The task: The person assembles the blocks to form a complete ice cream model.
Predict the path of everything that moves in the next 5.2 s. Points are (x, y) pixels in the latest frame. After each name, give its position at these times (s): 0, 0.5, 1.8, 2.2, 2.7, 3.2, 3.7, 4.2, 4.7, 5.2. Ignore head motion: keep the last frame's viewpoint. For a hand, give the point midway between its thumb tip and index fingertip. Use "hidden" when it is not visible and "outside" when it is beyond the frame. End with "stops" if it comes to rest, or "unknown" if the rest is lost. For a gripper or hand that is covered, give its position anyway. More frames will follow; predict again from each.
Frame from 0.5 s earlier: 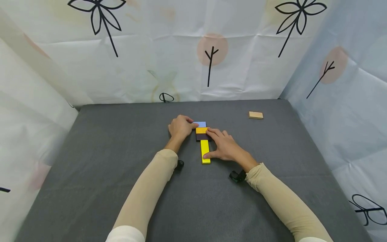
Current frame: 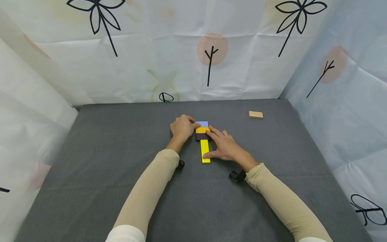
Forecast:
left hand: (196, 123) (197, 122) (197, 123) (198, 123) (207, 134) (209, 140) unknown
right hand: (203, 144) (203, 143) (204, 142) (211, 130) (231, 118) (249, 115) (257, 112) (262, 110) stops

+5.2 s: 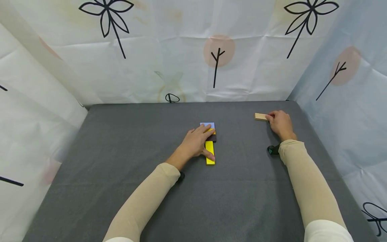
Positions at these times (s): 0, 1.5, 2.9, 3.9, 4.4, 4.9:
plain wooden block: (262, 117) (248, 118) (228, 118) (216, 119) (213, 120) (211, 119)
right hand: (268, 115) (253, 116) (232, 116) (221, 117) (218, 118) (216, 118)

